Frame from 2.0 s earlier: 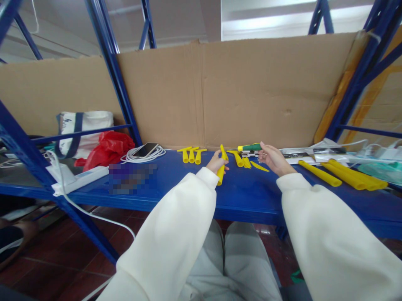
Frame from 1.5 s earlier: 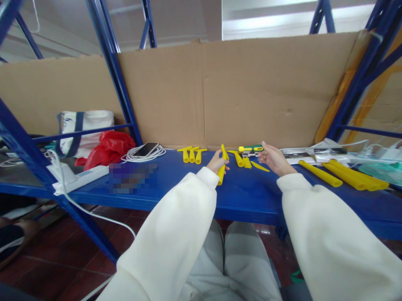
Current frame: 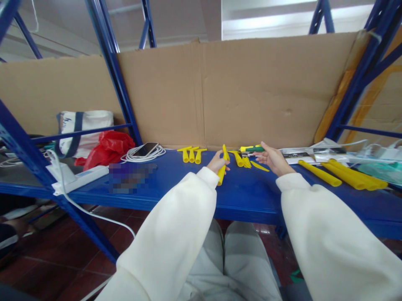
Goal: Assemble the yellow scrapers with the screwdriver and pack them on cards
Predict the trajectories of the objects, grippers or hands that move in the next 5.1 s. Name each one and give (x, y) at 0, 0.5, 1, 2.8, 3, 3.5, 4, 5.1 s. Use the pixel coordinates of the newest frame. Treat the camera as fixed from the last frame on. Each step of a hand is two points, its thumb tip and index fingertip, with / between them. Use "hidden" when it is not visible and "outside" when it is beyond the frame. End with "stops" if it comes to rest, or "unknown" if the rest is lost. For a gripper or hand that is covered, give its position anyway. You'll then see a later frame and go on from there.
green and yellow screwdriver: (250, 149) (250, 149) (251, 149) (248, 168) stops
black and white packaging card: hidden hidden hidden hidden hidden hidden (251, 152) (269, 132)
left hand: (230, 162)/(225, 151) (230, 162)/(225, 151) (229, 162)/(225, 150) (216, 148)/(216, 144) (214, 153)/(214, 151) (210, 157)/(209, 150) (211, 156)/(210, 149) (219, 159)/(220, 157)
right hand: (258, 140)/(258, 147) (258, 141)/(259, 147) (259, 141)/(258, 147) (261, 155)/(262, 157) (261, 155)/(264, 156) (258, 148)/(259, 146) (254, 151)/(259, 150) (264, 139)/(268, 139)

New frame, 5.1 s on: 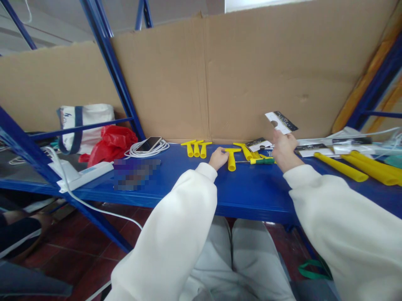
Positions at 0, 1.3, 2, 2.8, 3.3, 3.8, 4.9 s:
yellow T-shaped scraper: (231, 159) (217, 149) (215, 148) (226, 146) (241, 150) (250, 157) (255, 160)
black and white packaging card: (281, 122) (243, 135) (244, 140) (237, 141) (237, 141) (240, 140) (243, 141)
left hand: (226, 153)/(226, 151) (214, 140)/(216, 140) (208, 142)/(207, 140) (221, 140)/(223, 140) (230, 142)/(230, 141) unknown
right hand: (274, 130)/(279, 130) (248, 142)/(253, 141) (248, 142)/(253, 143) (244, 145)/(249, 144) (245, 144)/(249, 143) (248, 143)/(252, 142) (253, 145)/(254, 142)

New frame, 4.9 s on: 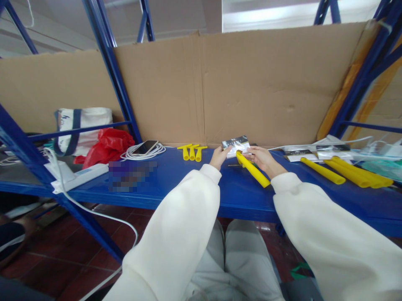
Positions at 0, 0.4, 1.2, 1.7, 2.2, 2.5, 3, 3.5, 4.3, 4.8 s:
black and white packaging card: (236, 146) (234, 147) (228, 150) (228, 149) (228, 150) (227, 151) (228, 152) (228, 152) (236, 144) (232, 144)
left hand: (231, 146)/(232, 146) (230, 147)/(230, 146) (224, 149)/(226, 147) (225, 147)/(225, 145) (223, 147)/(223, 146) (222, 147)/(222, 147) (221, 147)/(222, 148) (221, 147)/(221, 150) (233, 147)/(233, 155) (229, 148)/(230, 154)
right hand: (245, 150)/(247, 147) (245, 149)/(247, 146) (235, 157)/(239, 155) (232, 158)/(237, 153) (233, 159)/(233, 155) (233, 161)/(230, 156) (233, 163)/(229, 159) (235, 162)/(228, 159) (237, 155)/(232, 151) (237, 158)/(229, 155)

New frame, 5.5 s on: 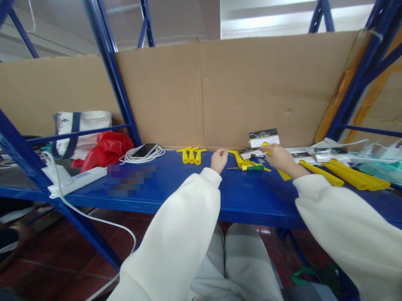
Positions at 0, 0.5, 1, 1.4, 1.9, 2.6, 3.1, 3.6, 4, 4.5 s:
yellow T-shaped scraper: (276, 162) (316, 170) (314, 168) (315, 169) (319, 168) stops
black and white packaging card: (264, 138) (307, 151) (299, 154) stops
yellow T-shaped scraper: (239, 158) (239, 158) (239, 158) (239, 158) (239, 158) (238, 157) (237, 159) (231, 157) (227, 154) (229, 154)
left hand: (226, 152)/(229, 153) (225, 153)/(228, 153) (227, 154)/(231, 155) (229, 158)/(235, 159) (229, 159)/(234, 160) (227, 159)/(232, 160) (228, 164)/(228, 158) (230, 160)/(233, 157) (227, 151)/(226, 150) unknown
right hand: (267, 153)/(259, 148) (313, 159)/(305, 158) (304, 162)/(300, 162) (305, 161)/(300, 161) (254, 144)/(252, 138) (237, 160)/(235, 159) (233, 162)/(231, 159) (230, 157)/(224, 154) (229, 159)/(225, 153) (234, 149)/(232, 148)

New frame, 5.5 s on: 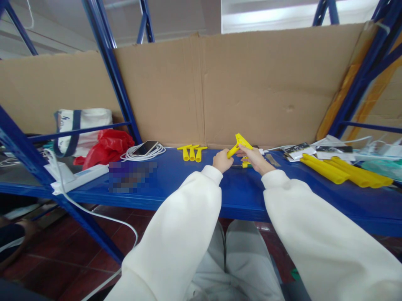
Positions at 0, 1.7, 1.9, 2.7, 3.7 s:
yellow T-shaped scraper: (232, 150) (223, 161) stops
metal scraper blade: (272, 160) (272, 160) (272, 160) (269, 158) (236, 151)
right hand: (238, 145)/(236, 148) (255, 153)/(251, 149) (268, 156)/(273, 155) (268, 157)/(275, 157) (242, 155)/(242, 156)

